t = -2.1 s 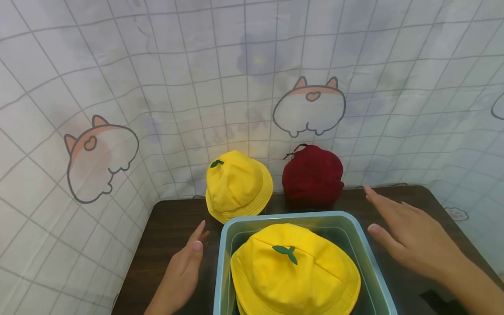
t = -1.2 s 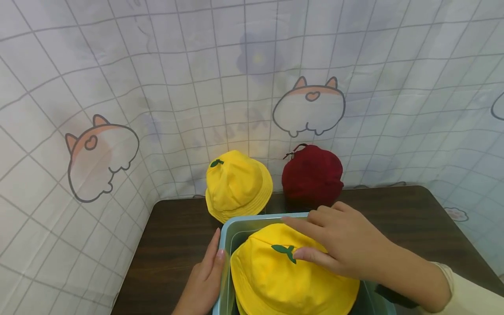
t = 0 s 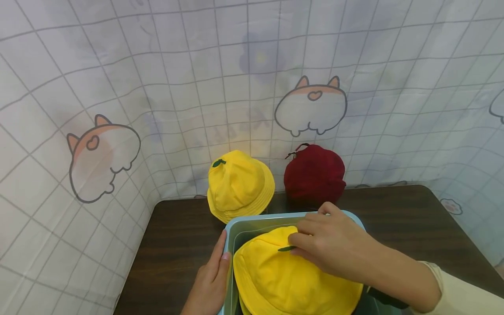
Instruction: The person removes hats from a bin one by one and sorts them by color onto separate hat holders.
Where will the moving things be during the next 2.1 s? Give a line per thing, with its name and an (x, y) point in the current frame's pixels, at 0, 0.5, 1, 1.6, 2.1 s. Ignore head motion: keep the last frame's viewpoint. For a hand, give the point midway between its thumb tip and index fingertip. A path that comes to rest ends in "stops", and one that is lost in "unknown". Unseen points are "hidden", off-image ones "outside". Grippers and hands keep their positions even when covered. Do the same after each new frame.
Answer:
yellow bucket hat with green sprout: (295, 273) (295, 271) (297, 264) (284, 233) (261, 203)
right hand: (292, 245) (293, 239) (294, 224) (281, 191) (257, 159)

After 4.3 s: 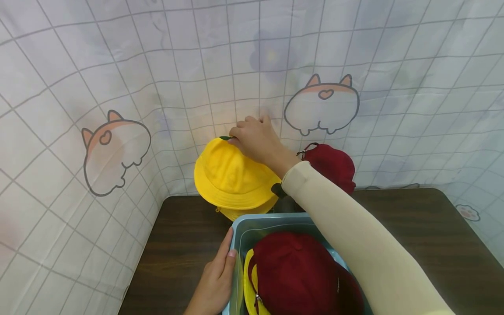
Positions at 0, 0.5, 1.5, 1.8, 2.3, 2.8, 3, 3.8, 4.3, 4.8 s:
yellow bucket hat with green sprout: (235, 174) (237, 181) (238, 183) (239, 182) (242, 181) (242, 181) (242, 181) (241, 181) (243, 184) (244, 185)
left hand: (235, 233) (235, 234) (235, 234) (234, 234) (215, 214) (207, 202) (208, 203) (211, 206) stops
right hand: (230, 141) (231, 149) (232, 153) (231, 145) (261, 131) (270, 150) (270, 158) (276, 167) (277, 172) (278, 173)

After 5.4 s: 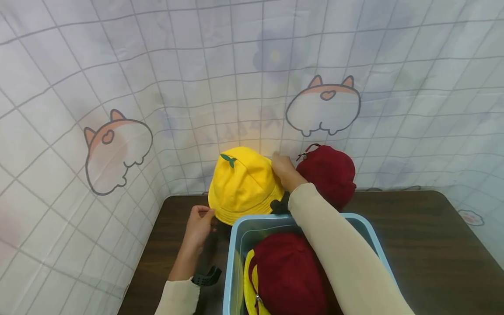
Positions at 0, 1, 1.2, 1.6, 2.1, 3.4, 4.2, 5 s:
dark red baseball cap: (293, 275) (293, 275) (293, 275) (293, 275) (293, 275) (298, 274) (301, 272) (313, 242)
left hand: (213, 207) (231, 222) (234, 225) (237, 229) (239, 231) stops
right hand: (275, 156) (253, 158) (263, 189) (280, 231) (291, 247) (297, 250) (306, 241) (326, 209)

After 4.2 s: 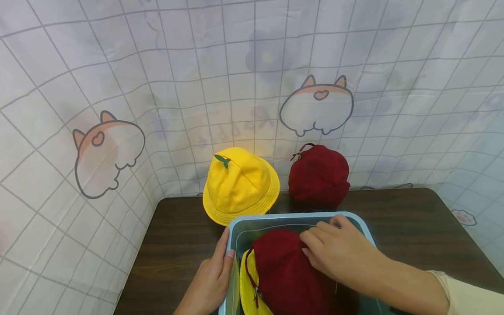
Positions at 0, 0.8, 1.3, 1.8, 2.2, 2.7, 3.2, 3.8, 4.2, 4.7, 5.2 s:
dark red baseball cap: (295, 273) (306, 242) (316, 199) (320, 157) (316, 135) (315, 147) (323, 161) (329, 164) (325, 175) (321, 177) (322, 177)
left hand: (233, 234) (233, 235) (233, 235) (233, 234) (233, 234) (233, 235) (233, 234) (233, 235) (232, 234) (234, 233) (253, 183)
right hand: (300, 241) (319, 209) (339, 161) (347, 108) (341, 87) (327, 98) (333, 117) (343, 125) (342, 149) (335, 163) (352, 154)

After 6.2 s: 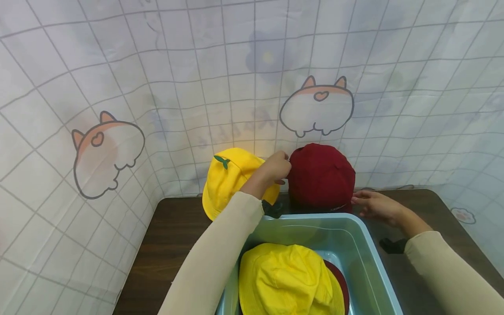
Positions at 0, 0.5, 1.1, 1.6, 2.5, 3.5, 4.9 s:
left hand: (288, 163) (280, 157) (285, 159) (280, 166) (229, 223) (234, 237) (234, 239)
right hand: (346, 196) (344, 208) (342, 210) (353, 186) (313, 217) (302, 284) (303, 269)

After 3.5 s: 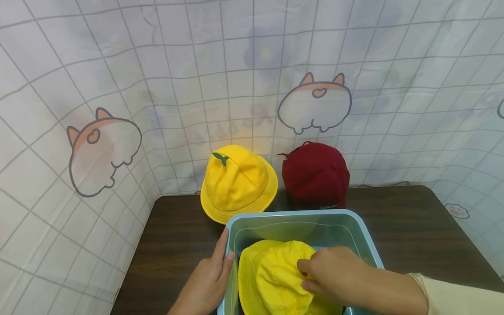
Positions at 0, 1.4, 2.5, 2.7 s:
plain yellow bucket hat: (287, 278) (291, 275) (275, 221) (258, 206)
left hand: (233, 235) (234, 236) (234, 238) (235, 246)
right hand: (302, 279) (302, 265) (288, 190) (276, 168)

